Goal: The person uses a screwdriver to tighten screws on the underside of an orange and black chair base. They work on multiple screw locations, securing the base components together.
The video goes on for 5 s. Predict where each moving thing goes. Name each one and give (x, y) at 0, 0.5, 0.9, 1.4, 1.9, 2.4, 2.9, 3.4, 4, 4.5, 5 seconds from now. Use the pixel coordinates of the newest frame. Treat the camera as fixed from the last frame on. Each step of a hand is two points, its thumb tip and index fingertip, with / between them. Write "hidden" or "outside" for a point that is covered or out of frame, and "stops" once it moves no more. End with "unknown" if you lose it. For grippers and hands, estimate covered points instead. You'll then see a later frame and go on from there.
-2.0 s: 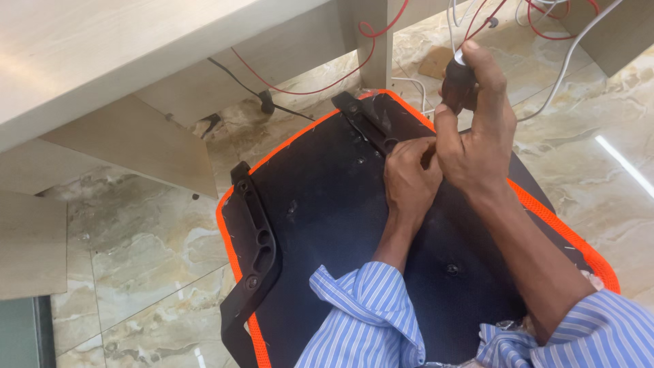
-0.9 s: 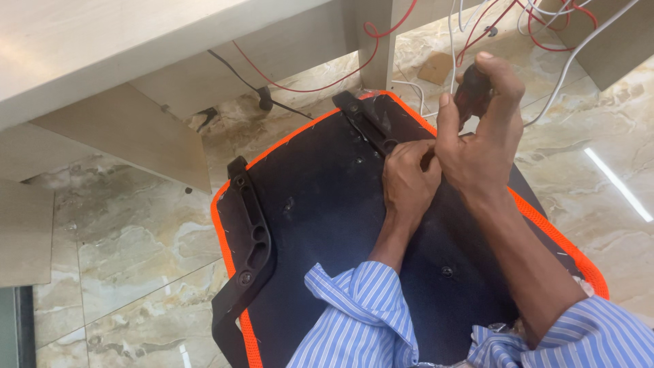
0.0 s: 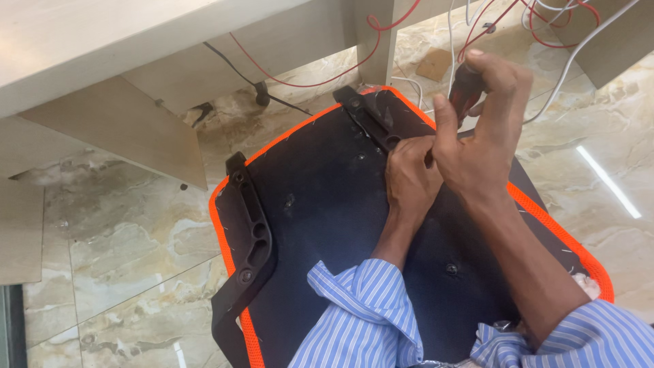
red and black screwdriver: (461, 103) (461, 104) (463, 96) (463, 94) (462, 90) (475, 93) (468, 91) (466, 91) (456, 92) (472, 87) (464, 92)
right hand: (440, 102)/(477, 62) (434, 105)/(476, 66) (443, 101)/(477, 59) (449, 98)/(483, 55) (440, 96)/(481, 52) (455, 96)/(501, 49) (451, 97)/(491, 55) (447, 100)/(489, 59) (447, 100)/(472, 52) (455, 95)/(498, 44) (439, 94)/(479, 53)

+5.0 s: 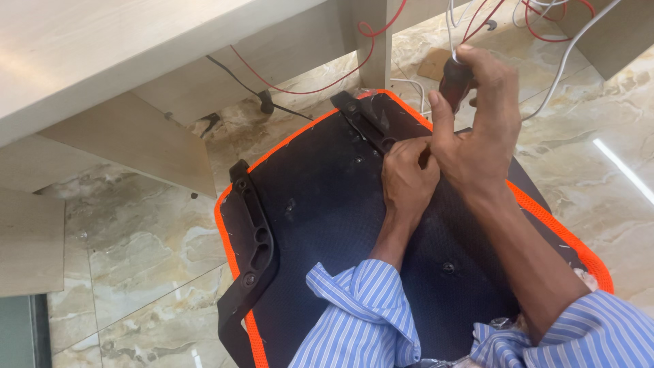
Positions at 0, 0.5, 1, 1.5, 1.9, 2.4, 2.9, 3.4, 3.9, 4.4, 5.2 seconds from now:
red and black screwdriver: (453, 94) (458, 100) (458, 97) (445, 107) (452, 104) (459, 91) (459, 92) (460, 92) (462, 92) (458, 94) (444, 113)
right hand: (429, 96)/(463, 56) (437, 96)/(474, 63) (433, 95)/(474, 58) (415, 110)/(458, 70) (433, 103)/(463, 70) (447, 99)/(478, 57) (442, 102)/(478, 60) (447, 97)/(479, 62) (447, 103)/(481, 62) (447, 101)/(479, 60) (414, 111)/(462, 74)

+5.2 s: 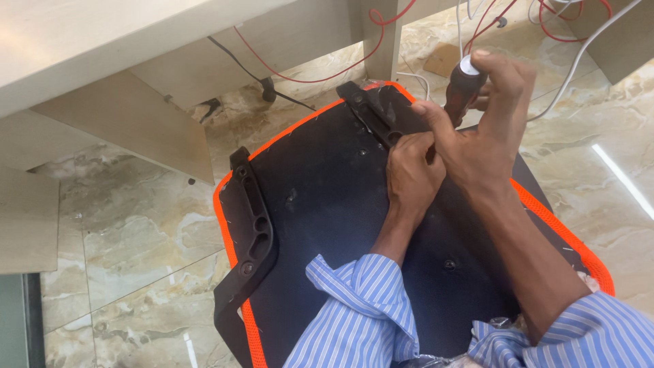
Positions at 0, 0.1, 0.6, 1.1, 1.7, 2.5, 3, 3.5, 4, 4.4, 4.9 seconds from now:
red and black screwdriver: (458, 102) (459, 98) (472, 94) (464, 80) (458, 84) (426, 112) (416, 114) (407, 115) (379, 112) (366, 110) (476, 73)
orange and black chair seat with armrests: (390, 233) (390, 233) (390, 233) (390, 233) (390, 233) (402, 234) (410, 234) (397, 235) (389, 238) (386, 226) (391, 219)
left hand: (442, 145)/(439, 141) (442, 146)/(440, 137) (446, 146)/(441, 138) (443, 146)/(443, 136) (457, 150)/(448, 140) (434, 159)/(441, 143) (421, 161)/(432, 143) (301, 196)/(249, 195) (267, 242)/(254, 255) (269, 247)/(241, 245) (276, 234)/(255, 235)
right hand: (426, 101)/(480, 61) (433, 99)/(478, 56) (442, 91)/(493, 56) (445, 96)/(501, 38) (439, 97)/(464, 69) (424, 127)/(445, 120) (419, 133)/(440, 126) (411, 132)/(431, 121) (388, 126)/(405, 117) (375, 125)/(387, 109) (491, 99)/(497, 69)

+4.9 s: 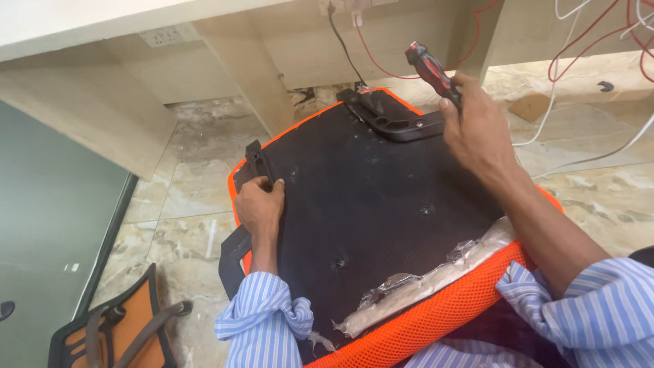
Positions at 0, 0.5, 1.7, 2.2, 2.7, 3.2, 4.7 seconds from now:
red and black screwdriver: (436, 78) (414, 132) (396, 136) (397, 124) (381, 146) (318, 228) (296, 236)
orange and black chair seat with armrests: (380, 210) (373, 217) (368, 221) (369, 222) (367, 230) (359, 234) (363, 217)
left hand: (280, 181)/(266, 180) (277, 185)/(262, 183) (272, 193)/(260, 183) (273, 198)/(259, 187) (275, 202)/(260, 185) (261, 209)/(246, 188) (257, 205)/(244, 191)
right hand: (444, 98)/(456, 79) (429, 150)/(437, 142) (413, 154)/(428, 146) (415, 146)/(430, 140) (400, 164)/(408, 147) (341, 231)/(334, 215) (318, 238)/(310, 218)

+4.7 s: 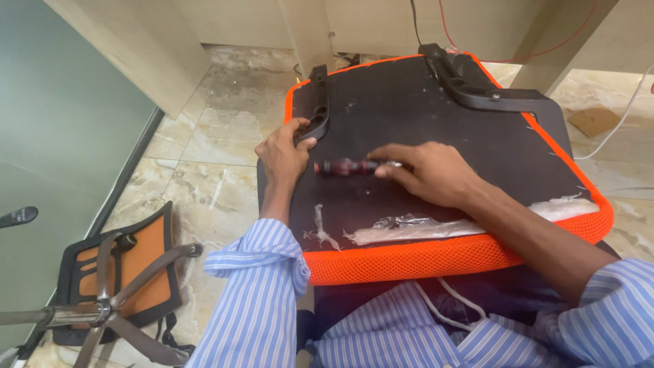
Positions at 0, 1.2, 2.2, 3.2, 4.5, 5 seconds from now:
red and black screwdriver: (357, 168) (404, 183) (430, 124) (435, 132) (414, 123) (395, 128)
left hand: (314, 139)/(306, 122) (315, 137)/(304, 122) (343, 164)/(351, 147) (343, 165)/(347, 149) (355, 180)/(363, 161) (360, 189)/(368, 177)
right hand: (379, 172)/(373, 154) (423, 193)/(423, 176) (405, 151)/(408, 133) (406, 161)/(409, 143) (390, 156)/(406, 102) (379, 160)/(391, 116)

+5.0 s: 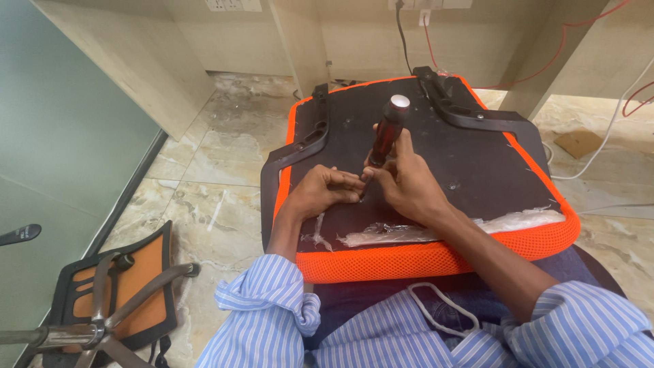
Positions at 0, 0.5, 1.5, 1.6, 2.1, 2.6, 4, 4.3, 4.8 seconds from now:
red and black screwdriver: (385, 140) (359, 142) (370, 124) (369, 124) (372, 128) (371, 121) (377, 127) (373, 121) (354, 131)
left hand: (356, 199)/(363, 188) (362, 199)/(368, 184) (367, 194)/(367, 188) (368, 196)/(368, 188) (367, 198)/(369, 189) (369, 198)/(370, 190) (371, 201)/(371, 191) (369, 196)/(373, 188) (367, 201)/(369, 192)
right hand: (372, 171)/(381, 129) (364, 171)/(369, 133) (351, 128)/(368, 77) (351, 129)/(365, 81) (344, 129)/(371, 89) (343, 118)/(363, 106) (341, 110)/(364, 116) (344, 114)/(368, 107) (320, 148)/(343, 106)

